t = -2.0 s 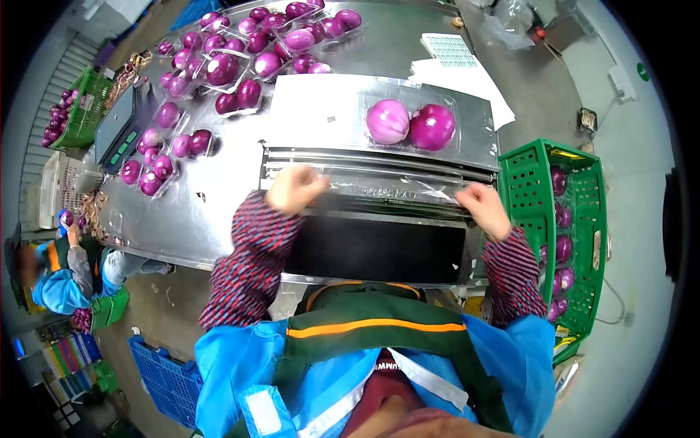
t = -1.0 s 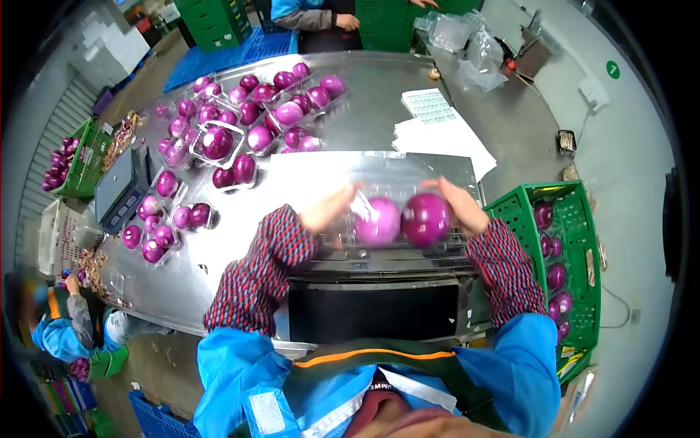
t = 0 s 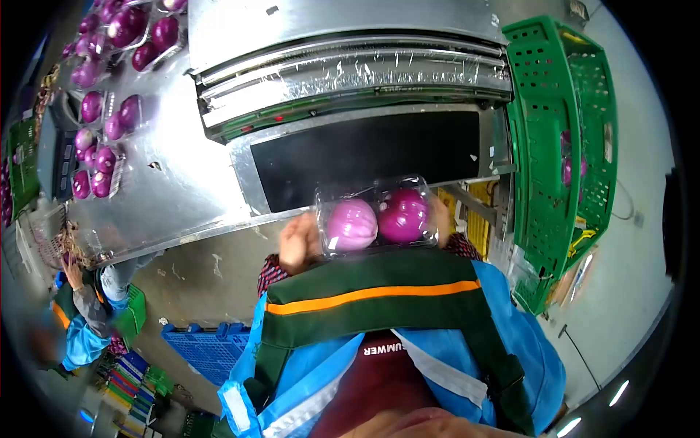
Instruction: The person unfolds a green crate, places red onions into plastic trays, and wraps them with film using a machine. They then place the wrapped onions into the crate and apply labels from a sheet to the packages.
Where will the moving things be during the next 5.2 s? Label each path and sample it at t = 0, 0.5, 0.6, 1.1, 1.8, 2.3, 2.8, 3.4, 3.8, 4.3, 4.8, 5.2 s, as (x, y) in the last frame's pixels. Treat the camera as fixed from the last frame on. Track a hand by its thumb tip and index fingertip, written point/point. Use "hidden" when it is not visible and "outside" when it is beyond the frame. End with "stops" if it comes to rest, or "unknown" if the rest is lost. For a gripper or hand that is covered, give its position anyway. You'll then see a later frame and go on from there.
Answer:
clear tray with pale and dark red onions: (376, 220) (465, 198) (529, 187) (567, 234) (556, 218) stops
sheet of green and white labels: outside outside outside outside outside outside outside (426, 61) (357, 121) (374, 146) (474, 180) (556, 162)
left hand: (307, 218)/(313, 224) (405, 143)/(428, 158) (489, 150)/(501, 155) (529, 163)/(533, 158) outside outside unknown
right hand: (421, 200)/(421, 210) (527, 182)/(515, 150) (580, 180)/(570, 149) (583, 204)/(578, 208) (586, 183)/(592, 160) (564, 173)/(566, 168) unknown

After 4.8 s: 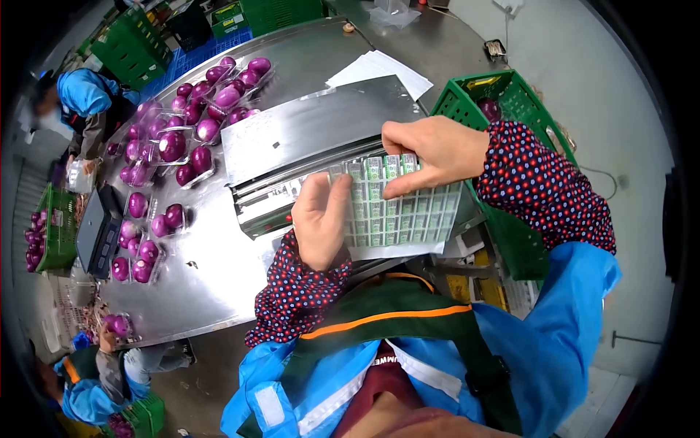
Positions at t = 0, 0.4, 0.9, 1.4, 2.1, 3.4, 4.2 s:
sheet of green and white labels: (396, 206) (475, 173) (465, 170) (461, 174) (502, 185) (522, 182) (501, 170)
left hand: (347, 184)/(347, 179) (458, 143)/(453, 143) (432, 151)/(432, 153) (425, 158)/(424, 162) (479, 154)/(474, 148) (519, 149)/(513, 147) (470, 137)/(474, 145)
right hand: (395, 187)/(407, 151) (489, 136)/(488, 131) (487, 99)/(488, 103) (508, 148)/(507, 142) (544, 217)/(540, 209) (534, 145)/(531, 140) (514, 105)/(518, 94)

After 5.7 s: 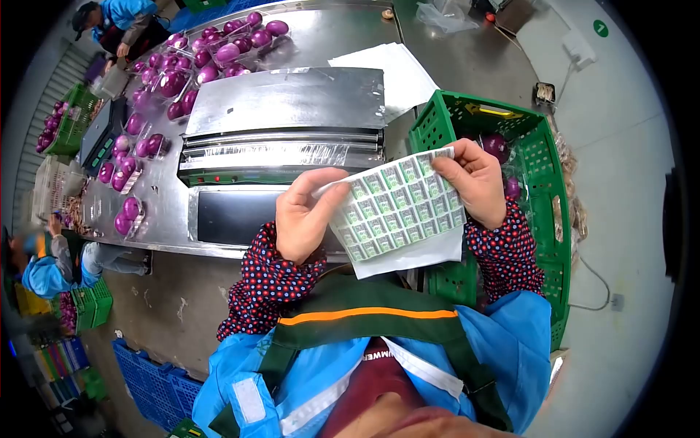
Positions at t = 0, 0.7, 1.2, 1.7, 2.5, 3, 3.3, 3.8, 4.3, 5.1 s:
sheet of green and white labels: (398, 210) (421, 221) (391, 91) hidden hidden hidden hidden hidden hidden hidden
clear tray with lilac and maroon onions: (149, 146) (149, 146) hidden hidden (149, 148) (156, 168) (174, 168) (198, 104) (291, 103) (291, 103)
clear cling film: (284, 153) (284, 153) (284, 153) (284, 153) (284, 153) (284, 153) (284, 153) (284, 153) (284, 165) (308, 103)
left hand: (345, 192)/(345, 176) (376, 186)/(375, 182) (359, 89)/(359, 90) (363, 94)/(353, 79) (150, 160)/(149, 163) (164, 177)/(168, 178) (158, 186)/(156, 182) (154, 131)/(154, 113) (196, 156)/(189, 152) (251, 70)/(257, 66)
right hand: (439, 163)/(437, 158) (531, 218)/(532, 212) (535, 264)/(539, 264) (540, 284)/(543, 283) (235, 142)/(238, 142) (142, 157)/(152, 143) (167, 149)/(178, 150) (202, 98)/(206, 92) (330, 150)/(349, 157) (312, 57)/(311, 59)

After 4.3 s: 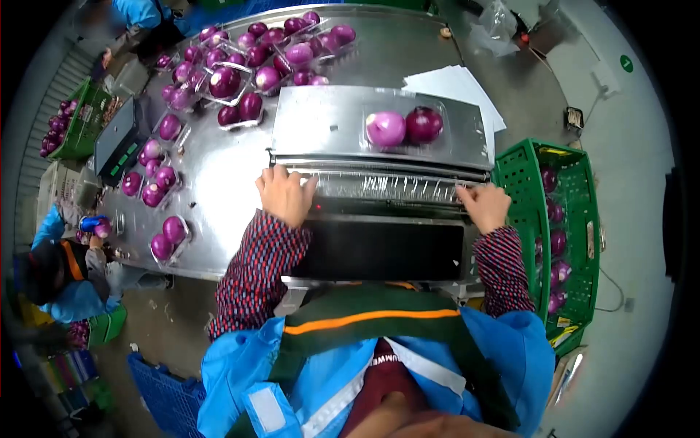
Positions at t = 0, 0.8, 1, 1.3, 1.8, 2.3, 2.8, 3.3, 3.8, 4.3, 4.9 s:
clear tray with lilac and maroon onions: (404, 127) (404, 127) (404, 134) (412, 157) (392, 248) (384, 297) (421, 294) (576, 243) (556, 182) (557, 180) (558, 176)
clear tray with two round red onions: (168, 239) (168, 239) (168, 239) (168, 239) (168, 239) (168, 239) (168, 239) (168, 239) (168, 239) (168, 239) (188, 224)
clear cling film: (385, 187) (400, 119) (402, 141) (406, 173) (386, 190) stops
left hand: (316, 176)/(303, 171) (366, 83)/(368, 80) (365, 95)/(376, 102) (360, 121)/(369, 120) (327, 225)/(334, 235) (339, 301)/(345, 298) (389, 261)/(401, 252) (487, 251)/(496, 237) (408, 212)/(411, 201) (205, 250)/(196, 243) (177, 252)/(173, 254)
right hand: (463, 185)/(475, 191) (437, 86)/(432, 86) (434, 98)/(422, 108) (456, 122)/(436, 131) (445, 249)/(433, 256) (445, 294)/(438, 305) (480, 300)/(457, 283) (606, 239)/(593, 222) (575, 180)/(570, 191) (569, 157)/(573, 155) (224, 165)/(226, 163)

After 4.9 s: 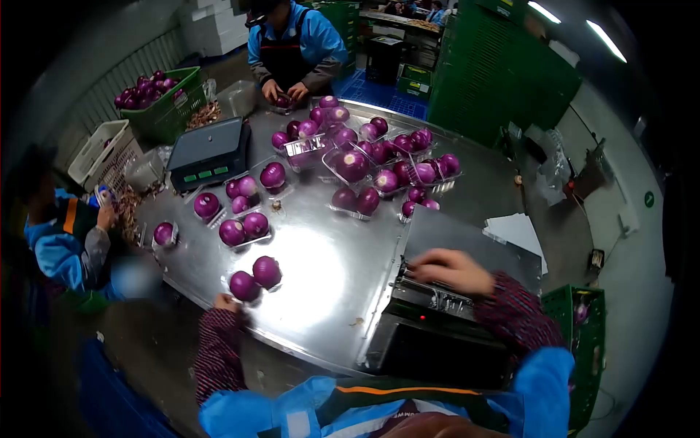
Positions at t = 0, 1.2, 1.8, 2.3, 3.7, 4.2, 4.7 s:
clear tray with two round red onions: (255, 279) (489, 264) (489, 264) (489, 264) (464, 360) (435, 407) (591, 368)
clear cling film: (443, 300) (443, 300) (462, 316) (473, 250) (459, 312) stops
left hand: (234, 301)/(227, 301) (475, 281)/(469, 265) (437, 308)/(432, 316) (470, 216)/(469, 212) (411, 334)/(414, 342) (412, 381)/(423, 381) (569, 375)/(574, 356)
right hand: (425, 270)/(415, 265) (530, 302)/(531, 295) (535, 333)/(535, 339) (525, 230)/(520, 228) (523, 365)/(519, 372) (477, 391)/(465, 386) (611, 359)/(605, 348)

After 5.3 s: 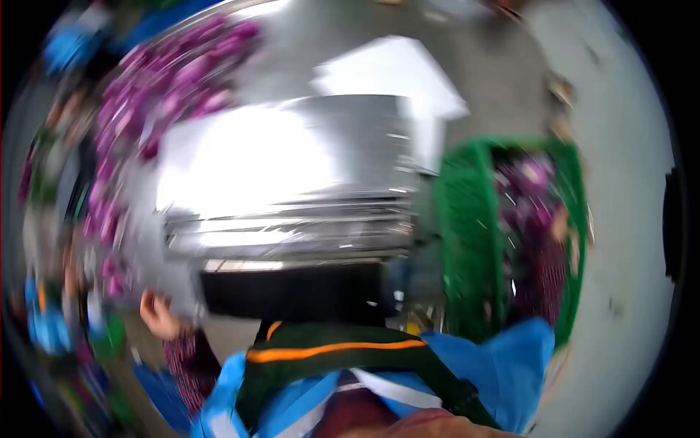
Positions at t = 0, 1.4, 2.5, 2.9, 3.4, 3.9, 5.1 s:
clear tray with two oval red onions: (114, 276) (125, 277) (268, 164) stops
clear cling film: hidden hidden (278, 220) (265, 280) (273, 133) (247, 145) (305, 147)
left hand: (157, 298)/(148, 292) (124, 312)/(111, 303) (190, 250)/(172, 249) (155, 304)/(152, 318) (145, 108)/(159, 110) (118, 136)/(135, 147) (236, 128)/(249, 122)
right hand: (555, 203)/(559, 209) (117, 264)/(128, 256) (331, 242)/(348, 239) (383, 316)/(400, 335) (304, 105)/(303, 97) (235, 181)/(236, 174) (313, 119)/(308, 125)

